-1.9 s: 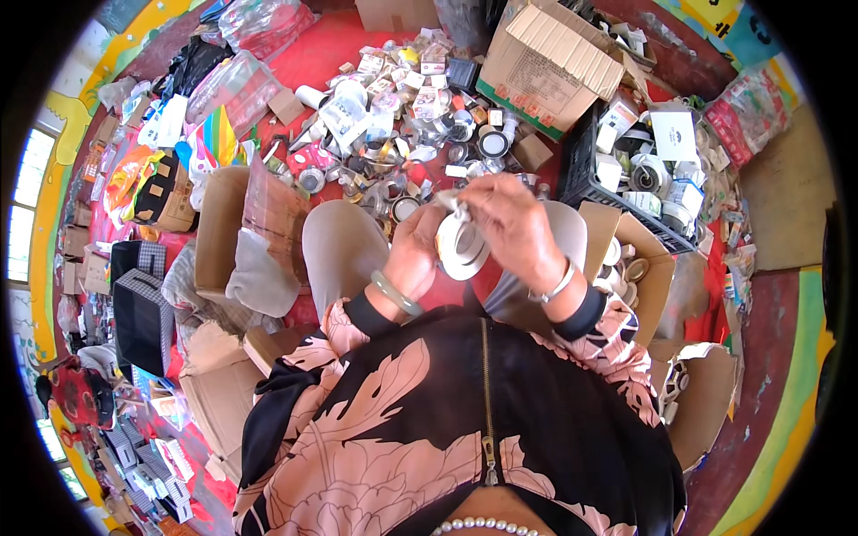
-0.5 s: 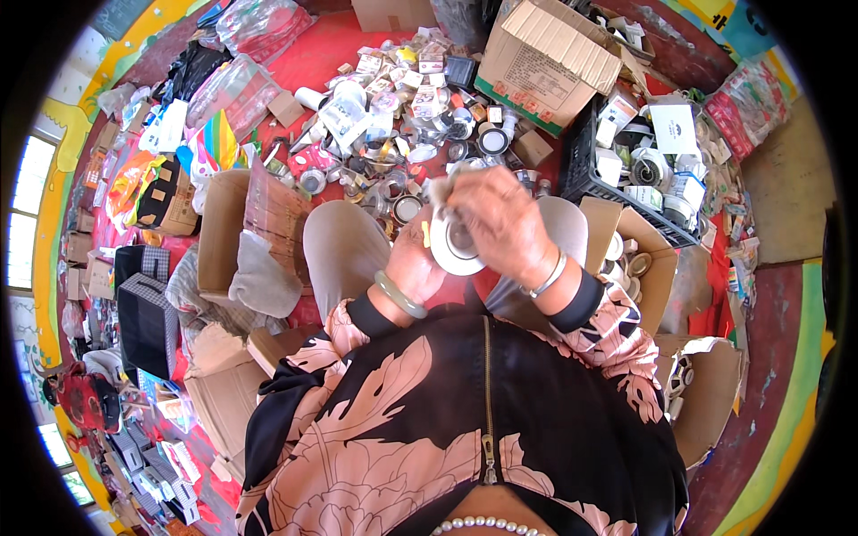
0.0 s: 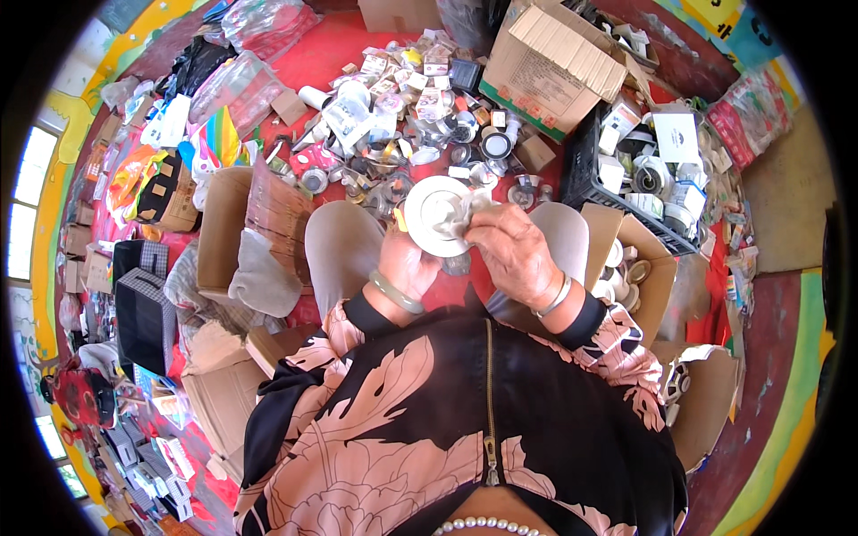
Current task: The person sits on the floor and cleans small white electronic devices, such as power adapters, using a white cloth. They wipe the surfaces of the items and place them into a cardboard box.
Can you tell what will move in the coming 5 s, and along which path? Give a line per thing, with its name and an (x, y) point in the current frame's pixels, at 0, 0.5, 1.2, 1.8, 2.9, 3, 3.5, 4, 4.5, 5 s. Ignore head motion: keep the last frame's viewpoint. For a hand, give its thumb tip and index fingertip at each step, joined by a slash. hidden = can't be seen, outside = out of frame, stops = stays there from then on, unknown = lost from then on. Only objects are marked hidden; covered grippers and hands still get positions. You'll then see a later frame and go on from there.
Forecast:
white downlight with black finned back and cable: (438, 216) (443, 208) (453, 232) (442, 216) (447, 197) (440, 200) (439, 208) (465, 224) (487, 263) (474, 214)
white wiping cloth: (466, 212) (437, 235) (454, 197) (425, 204) (429, 231) (451, 236) (572, 247) (580, 214) (494, 244) (559, 225)
left hand: (428, 209)/(439, 194) (416, 202)/(436, 192) (423, 207)/(447, 201) (419, 202)/(437, 192) (411, 199)/(434, 193) (407, 193)/(432, 187) (415, 195)/(444, 187) (441, 206)/(469, 196) (474, 224)/(491, 222) (461, 198)/(456, 175)
right hand: (478, 249)/(468, 239) (461, 262)/(444, 253) (469, 219)/(460, 207) (451, 230)/(438, 220) (468, 249)/(448, 238) (478, 253)/(464, 247) (585, 227)/(572, 229) (601, 196)/(595, 181) (512, 225)/(504, 219) (564, 222)/(562, 204)

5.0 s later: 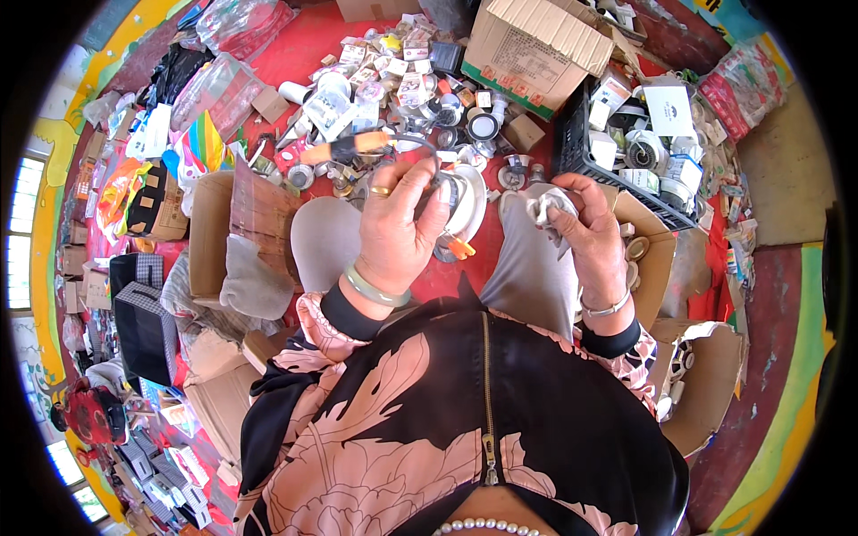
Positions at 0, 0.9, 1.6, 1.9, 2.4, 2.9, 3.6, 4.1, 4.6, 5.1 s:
white downlight with black finned back and cable: (456, 205) (479, 232) (447, 194) (447, 194) (455, 215) (449, 225) (476, 261) (440, 213) (431, 196) (419, 195)
white wiping cloth: (550, 210) (523, 211) (523, 190) (485, 194) (505, 189) (506, 201) (496, 212) (559, 164) (491, 193) (467, 201)
left hand: (441, 190)/(435, 165) (493, 265)/(507, 244) (436, 184)/(424, 153) (456, 190)/(437, 163) (461, 245)/(447, 162) (455, 254)/(454, 184) (480, 279)/(476, 229) (462, 233)/(430, 188) (454, 205)/(428, 177) (443, 192)/(421, 179)
right hand: (555, 207)/(552, 187) (513, 214)/(514, 194) (521, 194)/(523, 172) (477, 202)/(485, 176) (490, 202)/(494, 180) (498, 215)/(492, 192) (488, 225)/(483, 207) (549, 169)/(551, 152) (476, 199)/(480, 191) (452, 214)/(458, 202)

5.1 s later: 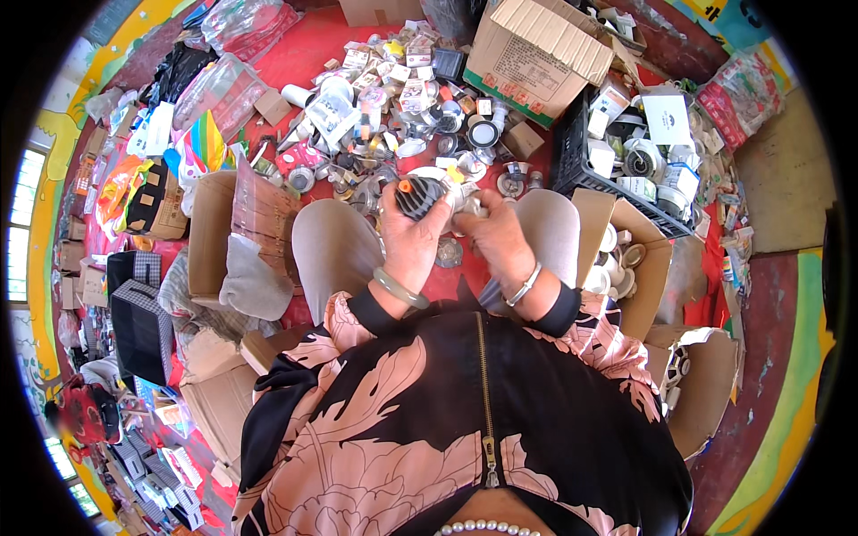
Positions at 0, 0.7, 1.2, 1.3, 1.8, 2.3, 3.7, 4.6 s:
white downlight with black finned back and cable: (424, 197) (420, 191) (471, 207) (474, 208) (659, 237) (612, 313) (597, 280) (583, 278)
white wiping cloth: (469, 205) (497, 206) (502, 218) hidden hidden hidden hidden hidden
left hand: (447, 195)/(425, 182) (427, 181)/(412, 167) (474, 217)/(450, 170) (476, 221)/(461, 170) (484, 198)/(478, 150) (359, 168)/(357, 161) (366, 186)/(360, 183) (368, 189)/(363, 184)
right hand: (454, 217)/(461, 206) (489, 208)/(488, 201) (473, 234)/(491, 193) (465, 246)/(491, 197) (662, 262)/(670, 247) (635, 308)/(632, 307) (561, 295)/(592, 269) (582, 260)/(583, 248)

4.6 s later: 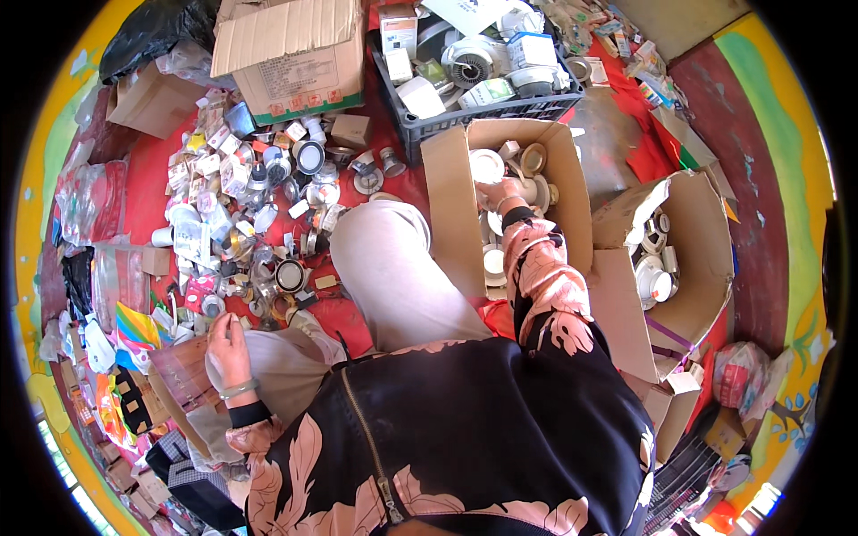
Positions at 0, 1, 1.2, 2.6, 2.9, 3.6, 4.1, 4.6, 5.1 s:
white downlight with black finned back and cable: (496, 214) (492, 198) (487, 196) hidden hidden hidden hidden hidden hidden
white wiping cloth: hidden hidden hidden hidden hidden hidden hidden (279, 250) (295, 330)
wide white downlight with orange clips: (323, 192) (323, 192) (323, 192) (323, 192) (323, 192) (323, 192) (318, 193) (233, 217) (230, 334)
left hand: (231, 319)/(229, 315) (235, 319)/(231, 314) (236, 321)/(232, 316) (241, 311)/(236, 308) (226, 285)/(224, 284) (222, 289)/(218, 282) (229, 286)/(226, 282) (221, 301)/(244, 278) (222, 383)/(232, 333)
right hand: (483, 199)/(478, 186) (498, 195)/(507, 188) (494, 191)/(504, 186) (501, 179)/(500, 164) (358, 111)/(356, 115) (337, 198)/(353, 194) (320, 184)/(331, 189) (250, 204)/(235, 235) (256, 302)/(261, 325)

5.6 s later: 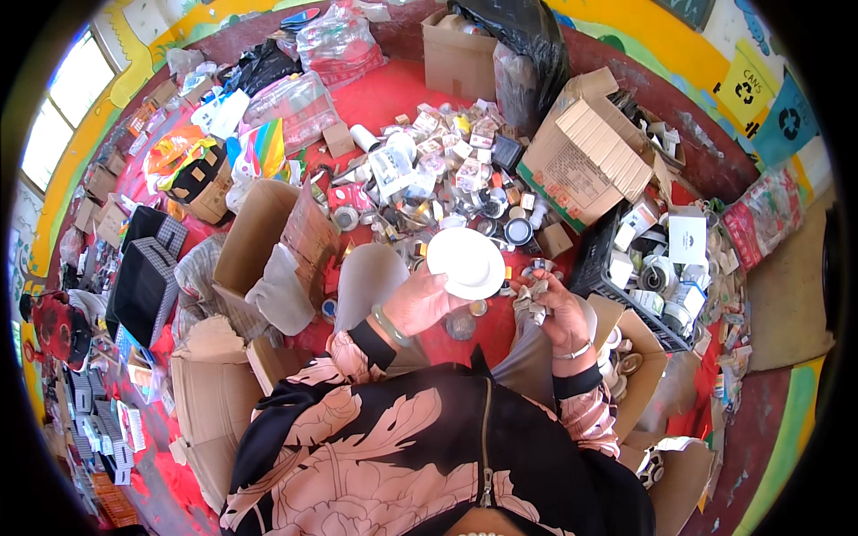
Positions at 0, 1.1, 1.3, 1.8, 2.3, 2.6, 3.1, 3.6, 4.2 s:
white wiping cloth: (534, 297) (478, 242) (446, 272) (487, 247) (485, 346) (467, 244) (511, 246) (477, 283) (478, 324)
wide white downlight with orange clips: (465, 263) (476, 294) (474, 280) (474, 278) (470, 298) (469, 296) (461, 287) (456, 279) (455, 277)
left hand: (446, 274)/(471, 247) (444, 301)/(472, 259) (442, 297)/(472, 258) (441, 274)/(466, 248) (435, 278)/(465, 262) (445, 274)/(469, 258) (433, 258)/(463, 249) (427, 250)/(457, 247) (418, 242)/(459, 248)
right hand: (541, 285)/(536, 271) (492, 276)/(477, 257) (479, 294)/(463, 282) (500, 267)/(498, 248) (507, 328)/(492, 335) (483, 272)/(474, 255) (537, 273)/(518, 266) (483, 296)/(470, 283) (479, 300)/(471, 292)

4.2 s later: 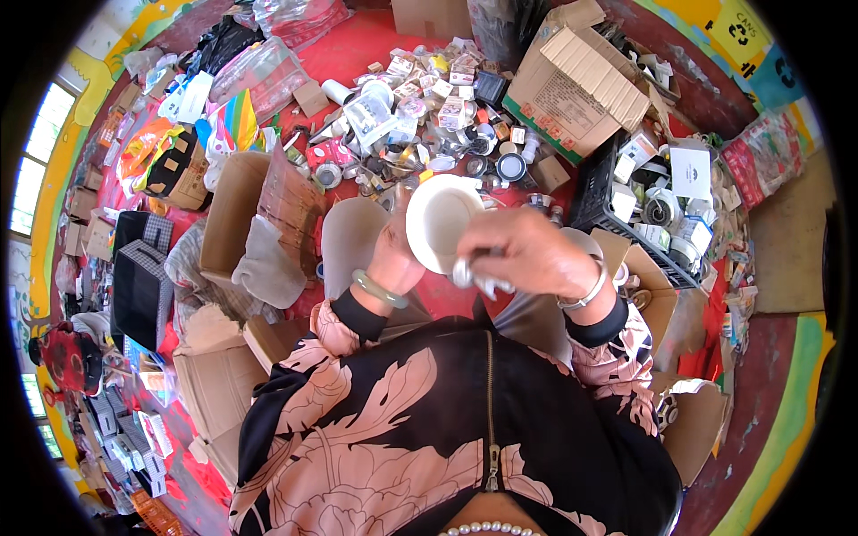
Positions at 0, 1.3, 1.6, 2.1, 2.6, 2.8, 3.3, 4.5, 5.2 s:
white wiping cloth: (476, 276) (450, 178) (457, 219) (450, 257) (446, 255) (465, 222) (423, 217) (435, 238) (415, 267)
wide white downlight with orange clips: (446, 224) (436, 216) (423, 215) (430, 207) (424, 207) (437, 216) (447, 241) (452, 244) (453, 220)
left hand: (400, 190)/(447, 191) (406, 205)/(421, 183) (384, 194)/(408, 175) (378, 187)/(405, 176) (379, 188)/(403, 176) (405, 195)/(427, 181) (422, 213)/(446, 199) stops
right hand: (475, 248)/(465, 240) (482, 185)/(467, 172) (466, 239)/(457, 228) (459, 263)/(444, 233) (454, 259)/(445, 235) (480, 224)/(474, 205) (444, 245)/(430, 232) (440, 236)/(431, 223) (436, 240)/(431, 231)

